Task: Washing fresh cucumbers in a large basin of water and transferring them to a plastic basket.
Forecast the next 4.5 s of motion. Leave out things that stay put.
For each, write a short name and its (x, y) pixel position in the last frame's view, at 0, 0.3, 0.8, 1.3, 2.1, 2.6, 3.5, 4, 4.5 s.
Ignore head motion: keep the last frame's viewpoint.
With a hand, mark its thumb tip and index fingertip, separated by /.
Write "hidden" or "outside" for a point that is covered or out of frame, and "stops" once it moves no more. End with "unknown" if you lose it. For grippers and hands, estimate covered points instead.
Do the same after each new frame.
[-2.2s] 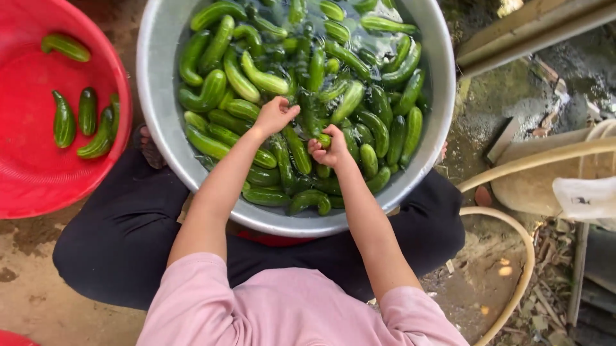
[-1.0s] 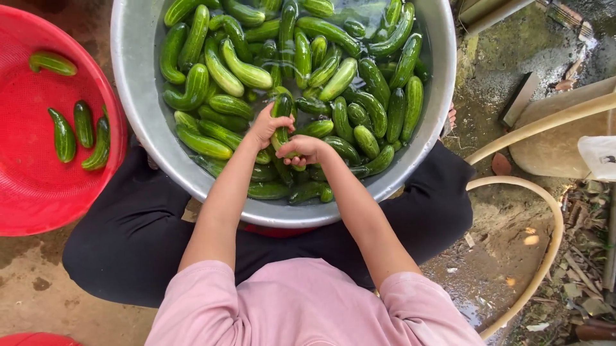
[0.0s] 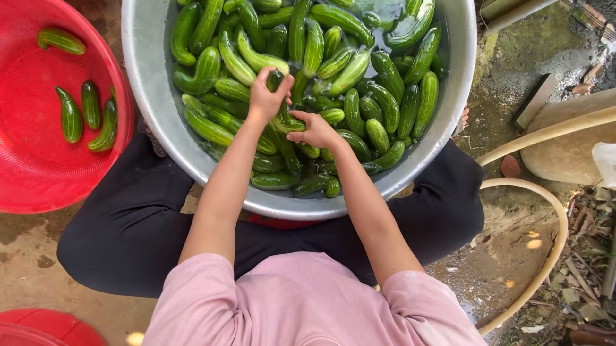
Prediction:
hook-shaped green cucumber: (280, 104) (276, 101) (242, 77) (84, 90) (75, 101) stops
pale-sided green cucumber: (259, 59) (259, 59) (259, 59) (267, 53) (291, 94) (275, 102) (283, 98) (297, 99) (267, 77)
left hand: (288, 75)/(282, 71) (258, 62)/(278, 72) (198, 47)/(209, 49) (70, 124)/(80, 105) (272, 71)/(265, 67) (276, 55)/(279, 73) (278, 75)/(275, 95) (283, 74)/(296, 85) (248, 51)/(270, 63)
right hand: (290, 138)/(292, 114) (287, 125)/(285, 122) (316, 90)/(299, 97) (294, 75)/(291, 48) (302, 123)/(310, 98) (278, 125)/(287, 96) (282, 108)/(290, 93) (306, 81)/(295, 99) (281, 110)/(283, 73)

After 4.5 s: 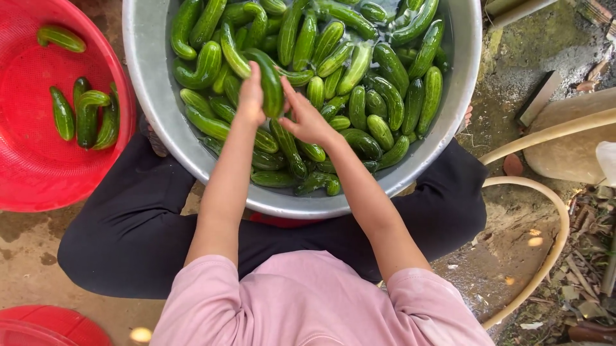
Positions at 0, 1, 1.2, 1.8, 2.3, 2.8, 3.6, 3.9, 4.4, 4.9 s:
pale-sided green cucumber: (269, 84) (94, 78) (97, 67) stops
slender dark green cucumber: hidden (285, 83) (293, 95) (291, 98) (293, 113) (289, 105) (284, 122) (281, 118) (282, 113) (283, 107)
left hand: (251, 57)/(272, 68) (96, 82)/(106, 81) (127, 50)/(105, 47) (292, 66)/(285, 74) (299, 92)/(289, 95) (306, 92)/(296, 80) (297, 93)/(291, 92) (288, 84)/(288, 83) (303, 109)/(280, 90) (297, 86)/(291, 81)
right hand: (284, 116)/(286, 78) (287, 103)/(303, 84) (289, 102)/(300, 101) (287, 112)/(299, 96) (293, 128)/(301, 113) (282, 131)/(295, 128) (289, 145)/(297, 126) (285, 146)/(291, 127) (290, 144)/(307, 129) (286, 137)/(299, 112)

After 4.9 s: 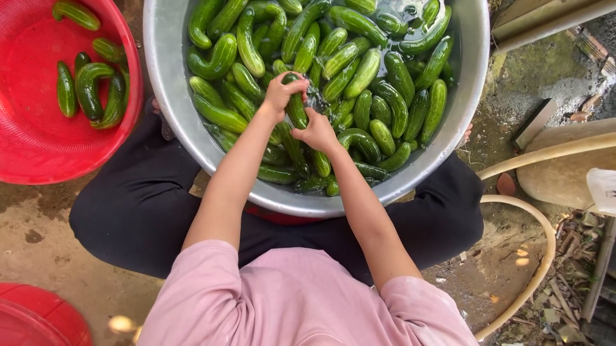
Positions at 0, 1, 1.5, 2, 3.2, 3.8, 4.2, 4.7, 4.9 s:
slender dark green cucumber: (295, 102) (166, 109) (102, 112) (84, 102) stops
long green cucumber: hidden hidden hidden (319, 105) (294, 96) (298, 104) (294, 114) (294, 100) (291, 95)
right hand: (293, 133)/(307, 110) (336, 91)/(329, 92) (311, 128)/(317, 111) (318, 108)/(326, 89) (291, 129)/(303, 109) (298, 131)/(300, 126) (302, 139)/(311, 124) (300, 133)/(309, 119) (296, 134)/(300, 117)

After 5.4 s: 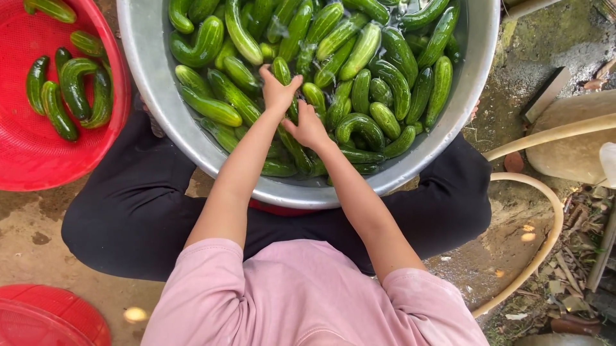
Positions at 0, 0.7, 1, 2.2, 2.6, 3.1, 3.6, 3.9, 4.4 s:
long green cucumber: (286, 86) (278, 62) (191, 10) (38, 47) stops
striped green cucumber: hidden hidden (295, 118) (295, 94) (289, 105) (285, 104) (295, 98) (291, 99) (292, 85)
left hand: (298, 79)/(270, 65) (279, 48)/(270, 48) outside (302, 71)/(277, 67) (295, 83)/(271, 78) (288, 80)/(287, 75) (299, 89)/(284, 81) (303, 86)/(286, 75) (281, 47)/(293, 53)
right hand: (286, 123)/(301, 102) (282, 127)/(305, 105) (292, 128)/(302, 117) (290, 129)/(294, 133) (299, 134)/(308, 124) (283, 137)/(288, 136) (294, 128)/(309, 121) (292, 131)/(304, 113) (289, 122)/(293, 116)

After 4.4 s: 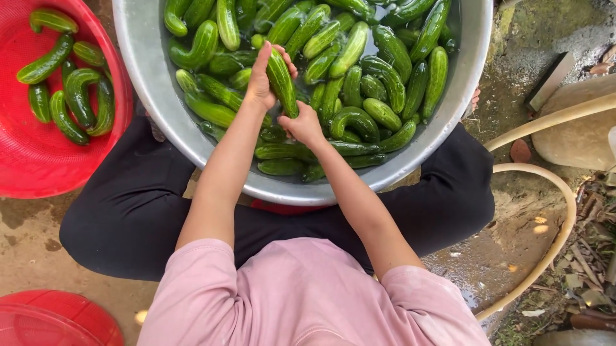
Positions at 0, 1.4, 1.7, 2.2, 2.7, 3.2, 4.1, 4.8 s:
striped green cucumber: (282, 83) (16, 97) (27, 86) stops
plump dark green cucumber: hidden (279, 81) (284, 76) (285, 86) (265, 48) (298, 65) (293, 75) (290, 86)
left hand: (267, 45)/(281, 50) (15, 105)/(23, 95) unknown
right hand: (282, 120)/(286, 114) (285, 86)/(287, 74) (283, 92)/(288, 74) (295, 101)/(300, 92) (286, 68)/(274, 63) (283, 102)/(285, 90) (284, 107)/(299, 85) (297, 98)/(301, 89)

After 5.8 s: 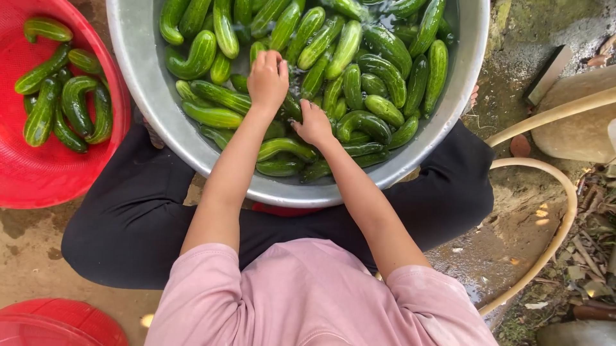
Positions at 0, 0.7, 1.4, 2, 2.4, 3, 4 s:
plump dark green cucumber: (291, 106) (284, 83) (263, 77) (299, 86) (264, 75) (81, 86) (57, 89)
curved green cucumber: hidden hidden hidden (256, 72) (256, 72) (256, 72) (277, 82)
left hand: (282, 63)/(278, 64) (267, 49)/(276, 51) (256, 57)/(271, 57) (279, 46)/(317, 42) (244, 38)/(276, 49) (63, 90)/(76, 85) (267, 92)/(264, 72)
right hand: (295, 124)/(303, 104) (278, 107)/(293, 76) (292, 84)/(278, 77) (307, 62)/(309, 64) (268, 105)/(279, 59) (281, 85)/(282, 79) (301, 90)/(298, 92)

